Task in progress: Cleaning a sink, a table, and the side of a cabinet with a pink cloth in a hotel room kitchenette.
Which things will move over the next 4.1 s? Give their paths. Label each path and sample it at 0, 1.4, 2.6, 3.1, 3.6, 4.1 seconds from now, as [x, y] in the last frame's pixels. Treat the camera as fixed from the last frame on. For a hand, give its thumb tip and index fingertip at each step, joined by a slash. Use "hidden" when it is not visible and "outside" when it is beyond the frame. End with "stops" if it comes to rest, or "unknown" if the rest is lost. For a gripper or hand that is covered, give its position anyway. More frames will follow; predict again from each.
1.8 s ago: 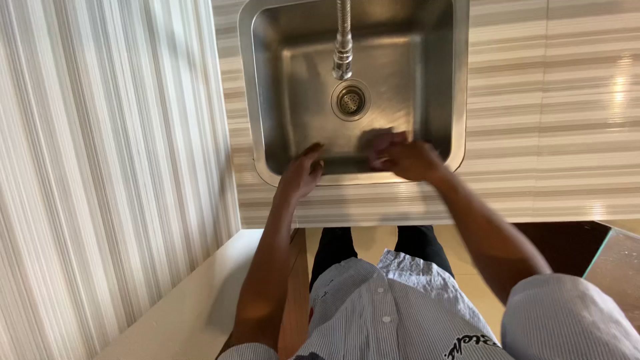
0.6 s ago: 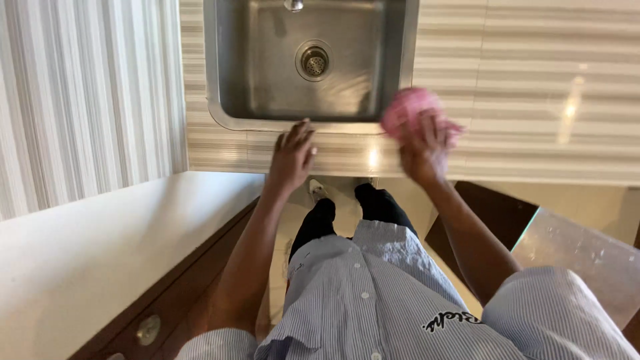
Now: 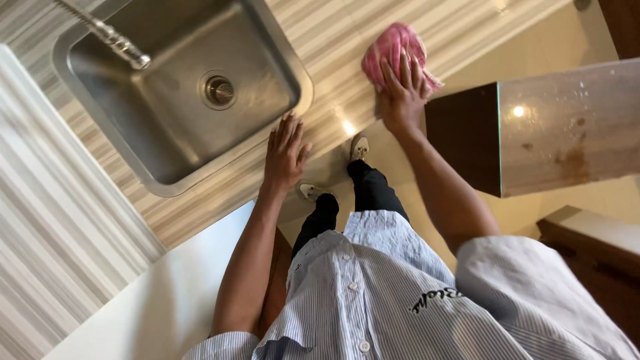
pink striped cloth: [397, 60] [339, 84] [151, 207] outside outside [67, 292]
left hand: [309, 144]/[300, 121] [324, 130]/[313, 117] [173, 221]/[140, 219] [86, 332]/[68, 331] [82, 351]/[67, 350] [165, 271]/[148, 272]
right hand: [382, 95]/[375, 79] [353, 103]/[326, 92] [168, 228]/[120, 187] outside outside [71, 275]/[22, 247]

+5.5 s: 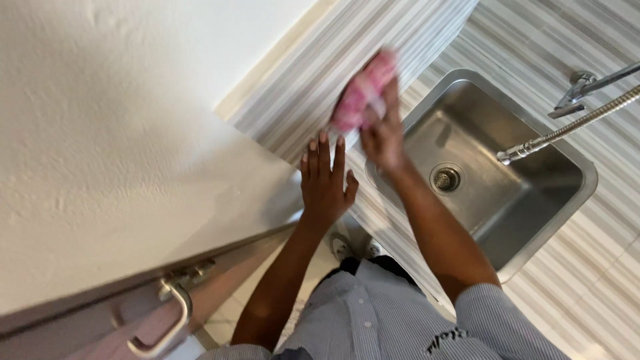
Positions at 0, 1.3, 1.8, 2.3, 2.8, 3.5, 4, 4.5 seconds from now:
pink striped cloth: [364, 91] [345, 66] [398, 76] [345, 148] [356, 176] [397, 231] [417, 263] [526, 355]
left hand: [349, 171]/[338, 140] [350, 186]/[340, 161] [333, 194]/[327, 169] [326, 200]/[318, 177] [334, 215]/[324, 192] [346, 237]/[356, 216] [369, 271]/[381, 255] [423, 356]/[439, 343]
right hand: [371, 110]/[386, 82] [362, 89]/[391, 50] [387, 87]/[408, 68] [348, 142]/[355, 124] [339, 194]/[335, 175] [384, 245]/[382, 233] [415, 274]/[399, 260] outside/[527, 347]

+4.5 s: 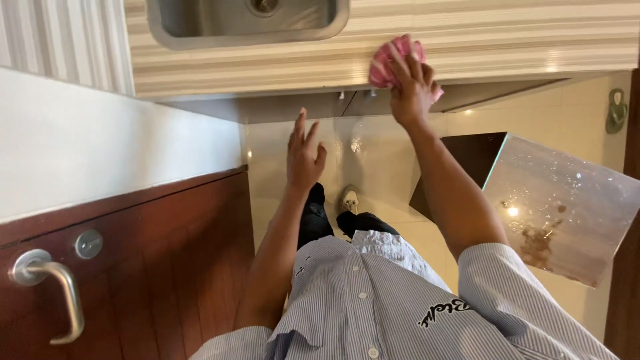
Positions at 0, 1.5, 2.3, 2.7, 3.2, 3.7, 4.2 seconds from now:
pink striped cloth: [400, 66] [519, 271] [563, 251] [599, 261] [547, 240] [499, 226] [567, 236]
left hand: [320, 143]/[317, 120] [483, 245]/[498, 232] [504, 246]/[514, 229] [484, 229]/[490, 210] [487, 232]/[488, 216] [486, 239]/[487, 221] [506, 247]/[510, 232]
right hand: [400, 85]/[393, 58] [515, 273]/[525, 265] [543, 251]/[570, 246] [562, 257]/[583, 243] [531, 255]/[541, 235] [485, 240]/[490, 220] [576, 241]/[585, 230]

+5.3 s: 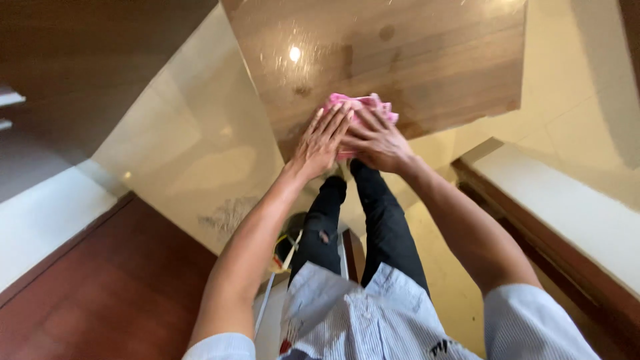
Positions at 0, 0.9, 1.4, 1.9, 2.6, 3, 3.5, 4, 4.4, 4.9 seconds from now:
pink striped cloth: [357, 118] [294, 104] [309, 53] [347, 46] [351, 41] [471, 93] [428, 95] [402, 20] [444, 15] [397, 92]
left hand: [337, 144]/[350, 112] [279, 133]/[270, 108] [288, 90]/[301, 55] [314, 78]/[338, 42] [319, 69]/[333, 41] [442, 124]/[456, 95] [421, 124]/[420, 99] [380, 71]/[391, 32] [414, 52]/[432, 13] [390, 122]/[385, 96]
right hand: [357, 157]/[336, 134] [311, 126]/[285, 104] [329, 88]/[306, 53] [355, 67]/[346, 33] [362, 68]/[350, 34] [475, 122]/[466, 93] [439, 123]/[432, 91] [417, 62]/[402, 27] [447, 52]/[449, 13] [402, 124]/[392, 91]

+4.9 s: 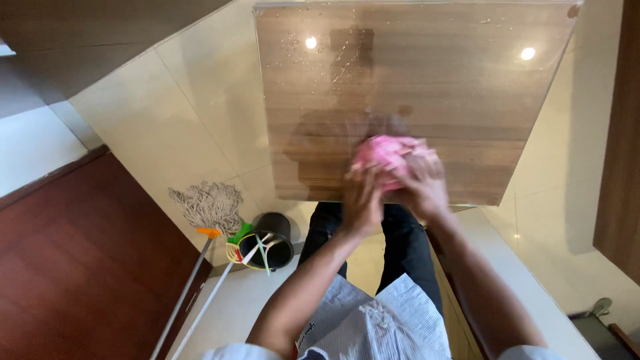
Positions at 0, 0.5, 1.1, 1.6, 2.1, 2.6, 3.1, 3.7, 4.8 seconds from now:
pink striped cloth: [392, 162] [311, 118] [287, 53] [368, 127] [401, 134] [318, 74] [373, 130] [410, 152] [505, 144]
left hand: [378, 187]/[380, 167] [304, 152]/[293, 128] [283, 81]/[265, 54] [359, 169]/[348, 139] [380, 173]/[387, 151] [306, 107]/[300, 82] [363, 165]/[355, 140] [387, 175]/[397, 159] [474, 156]/[497, 140]
right hand: [388, 188]/[388, 159] [317, 152]/[305, 124] [287, 84]/[283, 39] [377, 150]/[365, 116] [404, 164]/[404, 136] [325, 103]/[318, 63] [380, 153]/[371, 125] [420, 182]/[404, 146] [506, 177]/[508, 148]

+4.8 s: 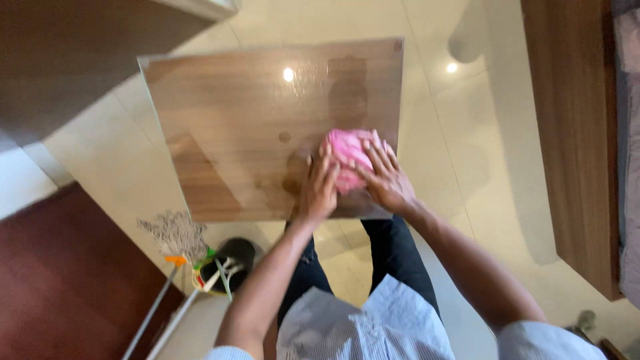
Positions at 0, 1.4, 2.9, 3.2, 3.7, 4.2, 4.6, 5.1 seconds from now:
pink striped cloth: [352, 157] [251, 175] [310, 145] [335, 159] [320, 181] [278, 203] [232, 133] [246, 117]
left hand: [333, 170]/[339, 154] [241, 193]/[240, 178] [304, 167]/[296, 146] [323, 187]/[323, 167] [316, 202]/[307, 184] [271, 219]/[259, 204] [233, 164]/[222, 145] [251, 150]/[242, 129]
right hand: [364, 187]/[350, 161] [269, 195]/[249, 170] [339, 164]/[311, 147] [363, 164]/[336, 154] [351, 180]/[321, 176] [310, 211]/[279, 203] [260, 157]/[231, 137] [263, 132]/[247, 116]

